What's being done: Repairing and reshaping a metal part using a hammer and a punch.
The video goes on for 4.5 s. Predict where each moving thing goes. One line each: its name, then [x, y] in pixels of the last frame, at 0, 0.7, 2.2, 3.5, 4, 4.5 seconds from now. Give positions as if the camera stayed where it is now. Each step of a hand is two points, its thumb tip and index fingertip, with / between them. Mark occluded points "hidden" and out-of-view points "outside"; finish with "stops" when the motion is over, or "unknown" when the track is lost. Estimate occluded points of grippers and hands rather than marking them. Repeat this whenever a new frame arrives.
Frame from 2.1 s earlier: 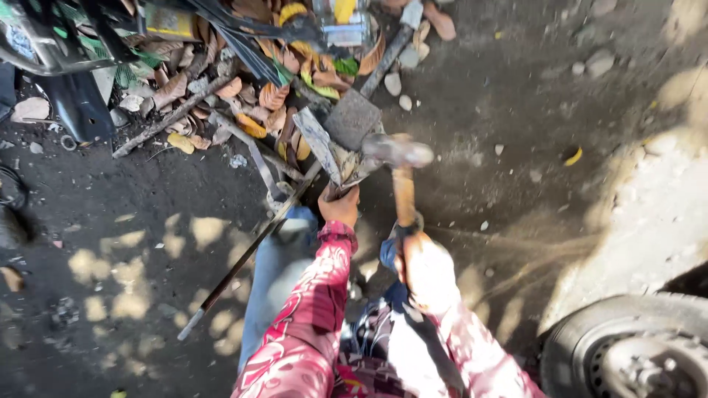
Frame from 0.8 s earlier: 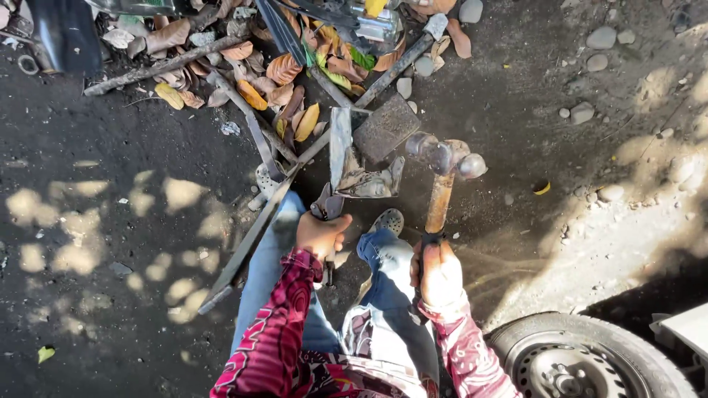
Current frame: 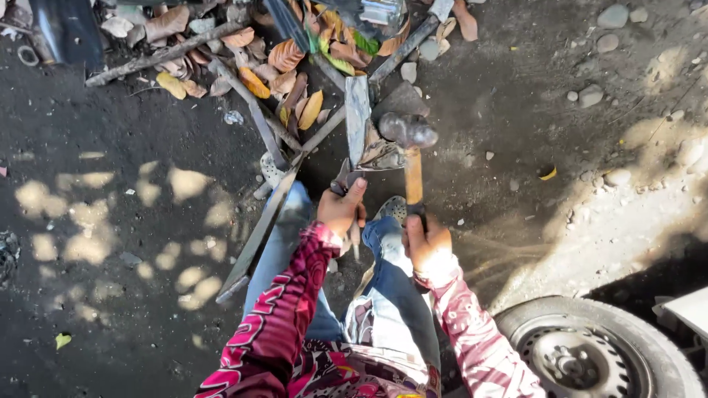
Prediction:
ball-peen hammer with wooden handle: [413, 166] [495, 237] [409, 265] [462, 223] [443, 233] [379, 288]
bent sheet metal part: [367, 130] [256, 321] [242, 279] [254, 289] [226, 284] [212, 272]
metal pliers: [347, 190] outside [272, 343] [298, 351] [157, 340] [123, 298]
left hand: [363, 183]/[363, 204] outside [293, 336]/[297, 343] [320, 342]/[326, 349] [183, 360]/[171, 361] [124, 338]/[124, 318]
right hand: [411, 221]/[406, 233] [503, 310]/[485, 316] [456, 340]/[449, 340] [513, 300]/[501, 304] [472, 312]/[461, 317] [360, 368]/[346, 370]

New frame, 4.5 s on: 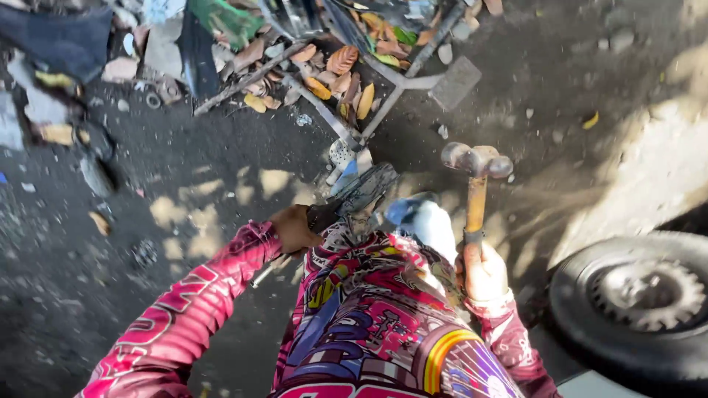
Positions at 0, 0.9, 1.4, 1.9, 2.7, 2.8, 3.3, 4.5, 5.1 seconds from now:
ball-peen hammer with wooden handle: [477, 192] [415, 265] [441, 245] [453, 181] [437, 122] [441, 118] [578, 202] [442, 142] [433, 126]
bent sheet metal part: [363, 199] [382, 169] [402, 116] [420, 94] [412, 87] [414, 87] [421, 89] [411, 92] [426, 85]
metal pliers: [314, 221] [330, 178] [344, 134] [376, 107] [380, 118] [384, 115] [383, 111] [372, 109] [385, 106]
left hand: [322, 243]/[315, 235] [322, 201]/[316, 162] [337, 160]/[323, 123] [376, 122]/[366, 95] [387, 131]/[368, 111] [391, 131]/[370, 108] [385, 127]/[368, 103] [384, 122]/[368, 114] [396, 116]/[384, 108]
right hand: [474, 245]/[461, 254] [398, 305]/[394, 310] [415, 286]/[410, 289] [424, 217]/[414, 224] [425, 156]/[423, 158] [427, 158]/[421, 163] [504, 199]/[495, 182] [422, 167]/[409, 173] [413, 159]/[403, 169]

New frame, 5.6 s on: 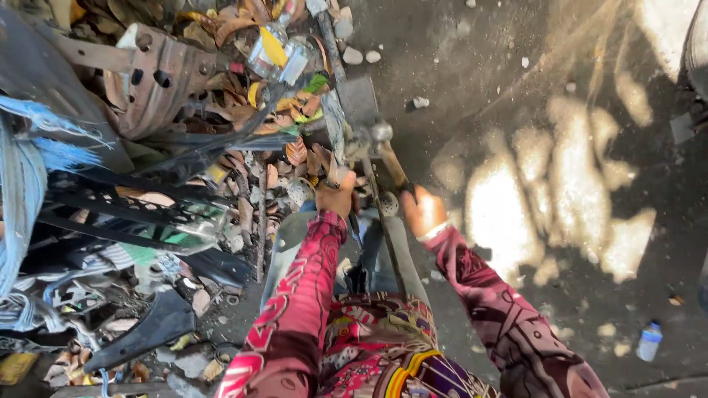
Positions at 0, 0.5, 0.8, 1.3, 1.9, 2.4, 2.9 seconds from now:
ball-peen hammer with wooden handle: [385, 155] [422, 161] [433, 155] hidden hidden [452, 232] [399, 141]
bent sheet metal part: [345, 133] [351, 124] [296, 140] [279, 129] [246, 56] [280, 60] [318, 66]
metal pliers: [335, 177] [335, 168] [293, 188] [277, 219] [277, 171] [295, 147] [334, 133]
left hand: [353, 172]/[349, 183] [343, 171]/[343, 183] [310, 184]/[310, 192] [293, 229]/[270, 211] [282, 197]/[259, 161] [306, 155]/[287, 148] [344, 150]/[325, 140]
right hand: [406, 196]/[410, 198] [402, 189]/[409, 190] [435, 196]/[442, 197] [450, 288]/[456, 291] [447, 292]/[454, 296] [436, 281]/[441, 269] [404, 185]/[402, 195]

